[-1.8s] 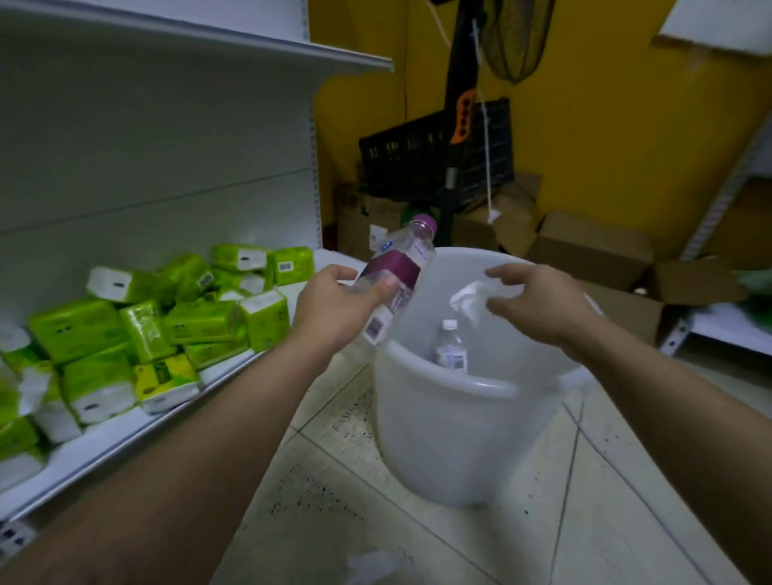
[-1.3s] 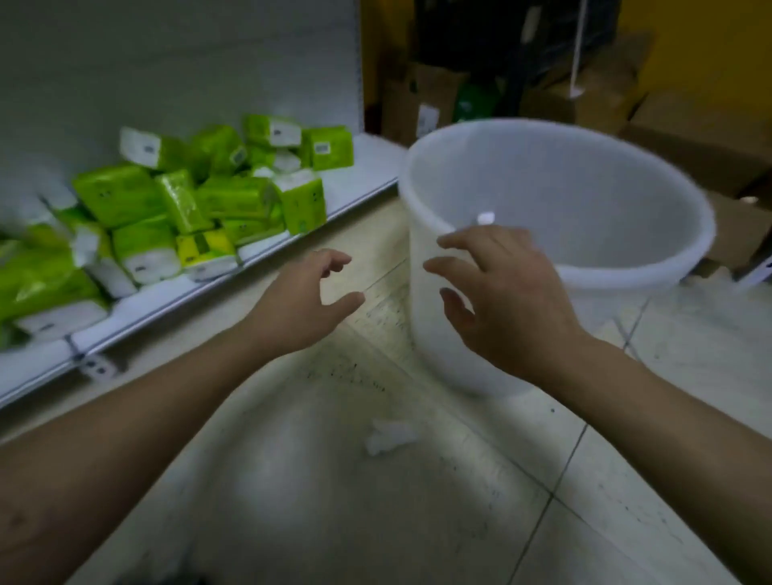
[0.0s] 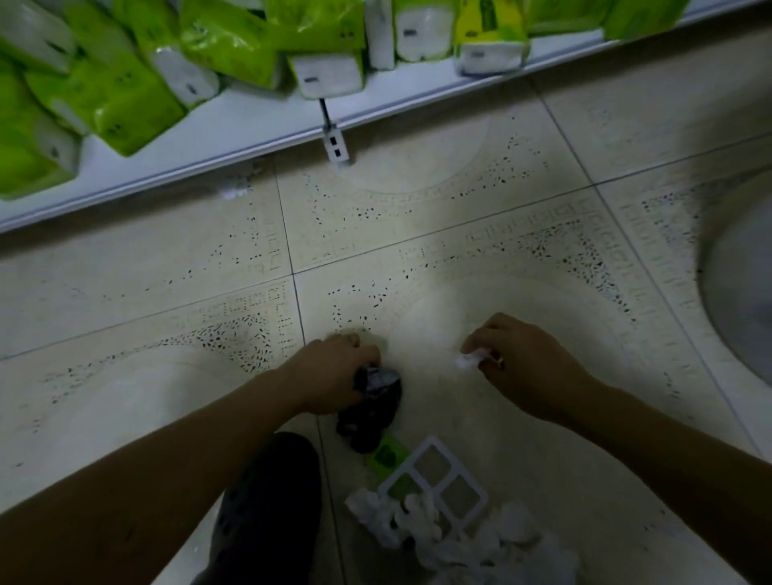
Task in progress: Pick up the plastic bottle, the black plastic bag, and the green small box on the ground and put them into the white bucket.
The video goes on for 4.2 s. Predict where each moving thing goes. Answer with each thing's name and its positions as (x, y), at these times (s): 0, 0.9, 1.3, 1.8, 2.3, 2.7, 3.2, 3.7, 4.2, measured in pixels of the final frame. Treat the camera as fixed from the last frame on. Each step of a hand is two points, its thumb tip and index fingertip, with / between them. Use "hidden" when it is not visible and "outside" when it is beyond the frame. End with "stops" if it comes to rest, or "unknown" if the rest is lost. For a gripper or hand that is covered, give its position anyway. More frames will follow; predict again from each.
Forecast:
crumpled white tissue: (474, 358) outside hidden hidden hidden hidden hidden hidden hidden
crumpled black plastic bag: (369, 408) (526, 363) (526, 363) (526, 363) (522, 369) (524, 367) (518, 370) (619, 310) hidden
white plastic grid frame: (433, 486) (433, 486) (433, 486) (433, 486) (433, 486) (433, 486) (452, 494) (491, 340) outside
left hand: (368, 388)/(375, 361) (697, 213)/(655, 218) unknown
right hand: (471, 354)/(461, 349) (771, 276)/(759, 262) unknown

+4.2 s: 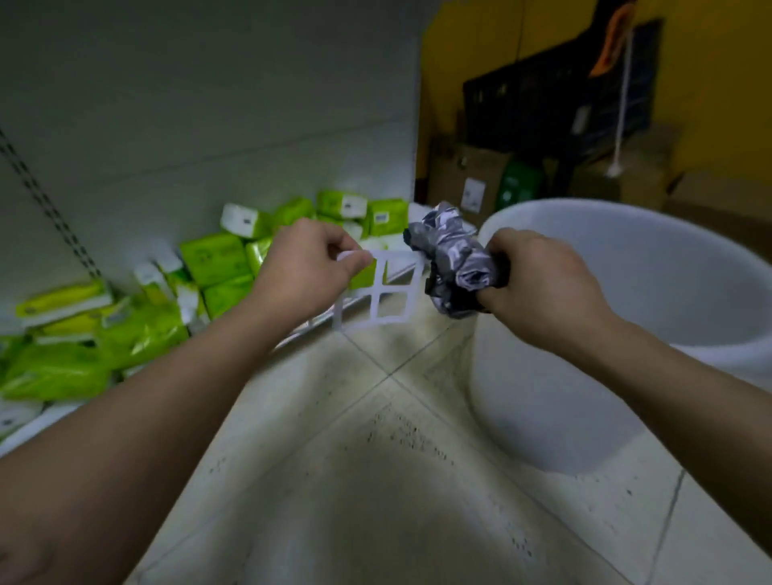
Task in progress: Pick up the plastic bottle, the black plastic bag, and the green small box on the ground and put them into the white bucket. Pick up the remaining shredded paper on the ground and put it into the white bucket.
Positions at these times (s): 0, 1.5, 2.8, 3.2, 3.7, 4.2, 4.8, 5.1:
small green box: outside outside (505, 258) hidden hidden hidden hidden hidden
white tissue wad: outside outside (561, 269) hidden hidden hidden hidden hidden
crumpled white tissue: outside outside outside outside outside outside outside (486, 539)
left hand: (370, 251)/(358, 262) outside (490, 288)/(482, 257) (565, 294)/(560, 261) (429, 530)/(429, 507) outside outside (401, 576)/(396, 560)
right hand: (480, 282)/(490, 266) outside (536, 281)/(542, 269) (595, 288)/(607, 246) (457, 550)/(443, 493) outside outside/(485, 577) (490, 540)/(494, 537)

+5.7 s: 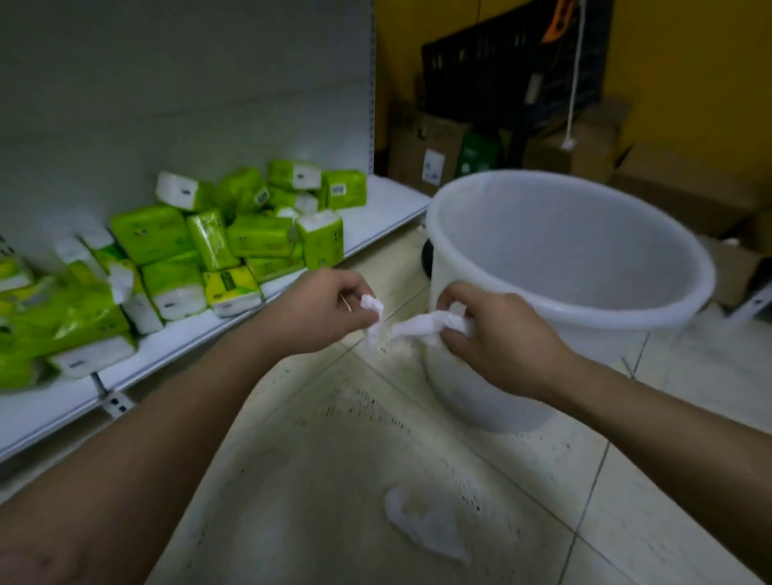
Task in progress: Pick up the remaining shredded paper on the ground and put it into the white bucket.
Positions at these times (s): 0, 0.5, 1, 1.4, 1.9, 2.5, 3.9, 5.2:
crumpled white tissue: (428, 326) (544, 194) hidden hidden hidden hidden hidden hidden
long white tissue piece: (426, 522) (426, 522) (426, 522) (426, 522) (413, 540) (417, 369) hidden hidden
small white tissue scrap: (373, 316) (506, 211) hidden hidden hidden hidden hidden hidden
twisted white tissue strip: outside outside outside outside outside (362, 377) hidden hidden
left hand: (378, 314)/(371, 314) (501, 210)/(493, 171) (412, 410)/(408, 377) outside/(363, 572) outside (369, 374)/(358, 375) (351, 375)/(343, 337) outside
right hand: (440, 325)/(437, 316) (551, 226)/(558, 186) (439, 409)/(423, 366) (428, 548)/(409, 484) (422, 552)/(416, 537) (424, 386)/(433, 381) (394, 325)/(371, 271) outside

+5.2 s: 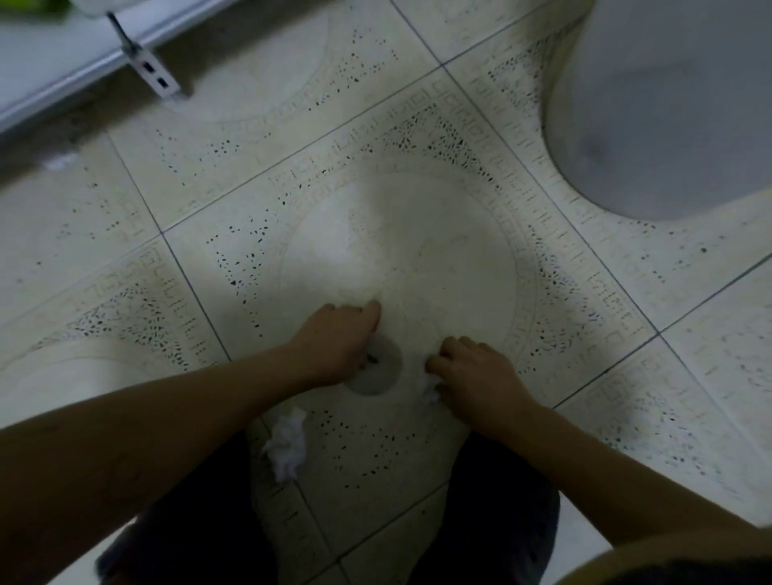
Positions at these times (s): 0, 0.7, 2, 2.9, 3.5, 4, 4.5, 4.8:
crumpled white tissue: (429, 384) (590, 157) outside hidden hidden hidden hidden hidden
crumpled white tissue: (286, 444) (286, 444) (286, 444) (286, 444) (286, 444) (329, 406) (372, 322) (421, 179)
translucent gray plastic disc: (374, 365) (502, 98) hidden hidden hidden hidden hidden hidden
tiny dark debris piece: (373, 359) (373, 359) (373, 359) (373, 359) (373, 359) (408, 333) (432, 312) (513, 236)
left hand: (376, 353)/(371, 323) (482, 107)/(470, 109) unknown
right hand: (430, 387)/(424, 361) (604, 170)/(589, 149) outside outside (423, 344)/(413, 310) (409, 338)/(400, 318) (425, 312)/(429, 309) (488, 199)/(493, 207)

